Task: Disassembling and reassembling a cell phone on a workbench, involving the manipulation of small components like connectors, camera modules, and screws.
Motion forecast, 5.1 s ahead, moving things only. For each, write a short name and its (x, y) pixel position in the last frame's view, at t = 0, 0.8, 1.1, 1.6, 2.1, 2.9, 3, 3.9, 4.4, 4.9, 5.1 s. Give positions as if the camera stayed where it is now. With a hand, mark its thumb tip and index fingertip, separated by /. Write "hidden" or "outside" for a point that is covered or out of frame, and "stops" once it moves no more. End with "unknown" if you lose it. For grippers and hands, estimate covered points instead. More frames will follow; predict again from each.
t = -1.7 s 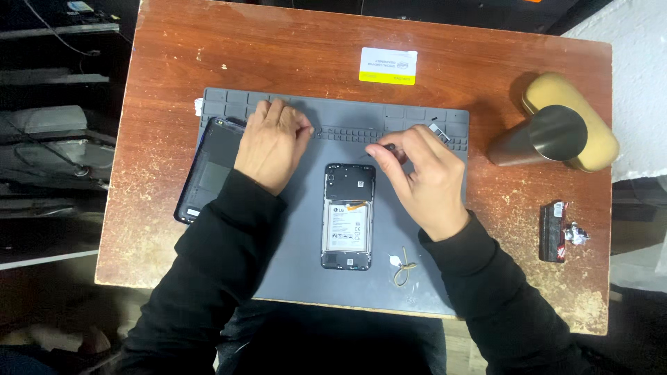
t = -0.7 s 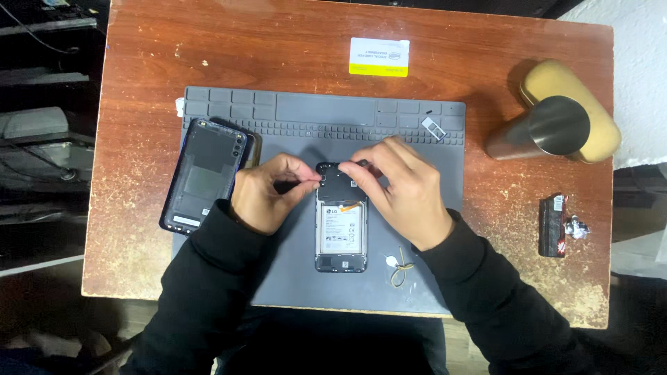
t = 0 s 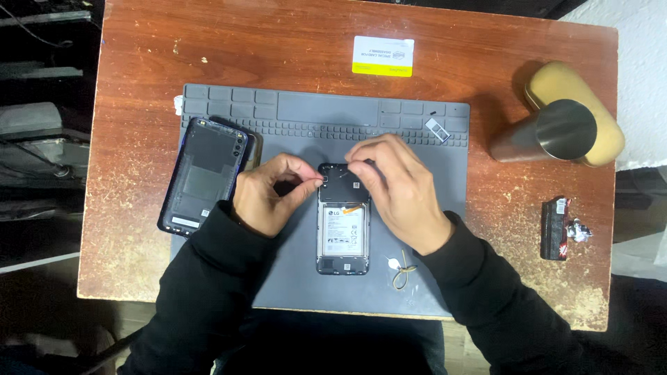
small dark precision screwdriver: (360, 165) (333, 171) (334, 170) (338, 171) (343, 171) (351, 173) (351, 173) (335, 184) hidden hidden hidden
left hand: (325, 181)/(317, 177) (325, 183)/(317, 175) (324, 182)/(316, 174) (321, 181)/(316, 174) (313, 183)/(310, 178) (318, 198)/(316, 196) (319, 195)/(315, 194) (315, 191)/(311, 188) (316, 188)/(312, 185) (322, 189)/(316, 184) (322, 188)/(319, 186)
right hand: (352, 159)/(350, 164) (324, 181)/(320, 181) (322, 180)/(322, 178) (325, 181)/(330, 180) (335, 174)/(339, 172) (341, 176)/(345, 175) (343, 175)/(346, 175) (338, 183)/(337, 186) (326, 188)/(332, 191) (328, 182)/(331, 179) (326, 184)/(328, 179)

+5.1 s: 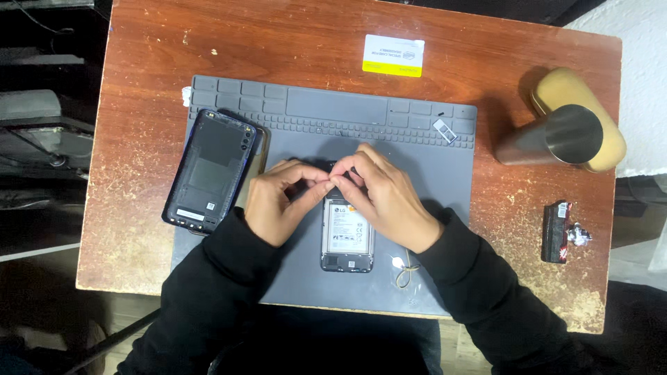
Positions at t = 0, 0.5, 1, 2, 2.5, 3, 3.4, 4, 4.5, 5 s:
small dark precision screwdriver: hidden hidden hidden (355, 194) (349, 179) (353, 186) stops
left hand: (331, 184)/(328, 182) (332, 180)/(329, 179) (333, 183)/(327, 183) (324, 200)/(318, 198) stops
right hand: (336, 179)/(338, 175) (338, 180)/(338, 174) (337, 183)/(339, 180) (346, 189)/(344, 197) (353, 172)/(346, 175) (354, 171)/(352, 180) stops

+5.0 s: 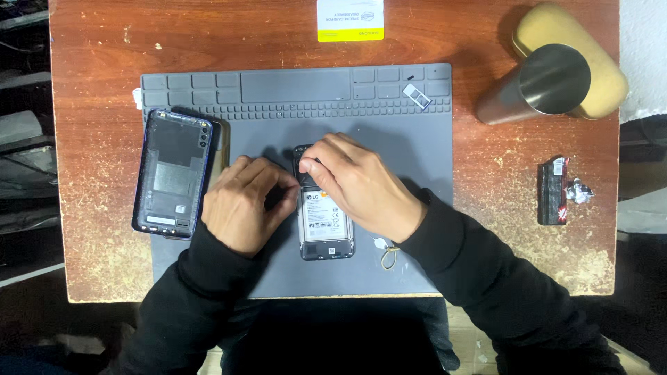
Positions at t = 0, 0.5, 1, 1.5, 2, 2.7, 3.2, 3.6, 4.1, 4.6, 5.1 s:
small dark precision screwdriver: (307, 175) (308, 175) (306, 175) (308, 174) (307, 175) (306, 174) (304, 175) (305, 173) (301, 175) (293, 178) (294, 178)
right hand: (305, 161)/(307, 168) (305, 161)/(307, 170) (306, 159)/(307, 169) (307, 157)/(308, 167) (306, 159)/(307, 169) (306, 157)/(307, 166) (304, 159)/(304, 166) (305, 158)/(305, 165) (301, 161)/(303, 169) (293, 168)/(299, 175) (294, 169)/(299, 175)

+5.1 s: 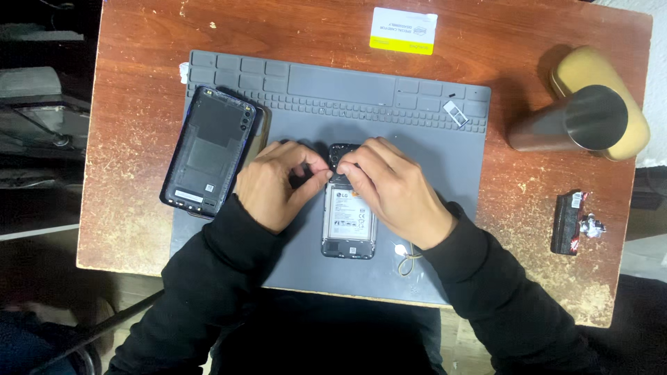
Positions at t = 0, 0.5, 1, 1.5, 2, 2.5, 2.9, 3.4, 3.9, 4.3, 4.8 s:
SIM ejector pin with rubber band loop: (406, 260) (406, 260) (406, 260) (406, 260) (406, 260) (406, 260) (406, 260) (414, 237) (432, 207) (429, 202) hidden
left hand: (328, 173)/(319, 172) (330, 179)/(318, 173) (336, 190)/(329, 179) (332, 186)/(326, 177) (337, 187)/(328, 178) (341, 195)/(330, 180) (335, 186)/(322, 183) (338, 187)/(328, 182) (338, 186)/(329, 181) (338, 189)/(328, 183) (331, 189)/(328, 185)
right hand: (343, 164)/(344, 171) (330, 182)/(336, 184) (314, 179)/(347, 180) (328, 179)/(349, 188) (320, 190)/(339, 176) (321, 191)/(344, 189) (383, 250)/(407, 232) (413, 235)/(415, 233) (429, 245)/(430, 221) (427, 191)/(426, 183) (340, 204)/(318, 168)

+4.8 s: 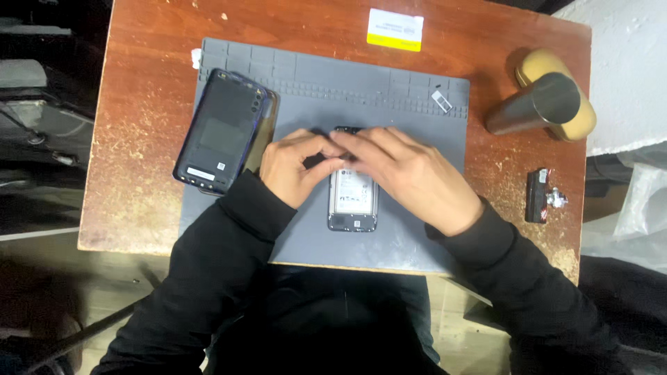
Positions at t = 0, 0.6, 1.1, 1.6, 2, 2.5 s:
right hand: (354, 170)/(339, 133) (335, 149)/(355, 147) (332, 149)/(353, 148) (328, 156)/(348, 143) (332, 153)/(351, 152) (332, 150)/(353, 153)

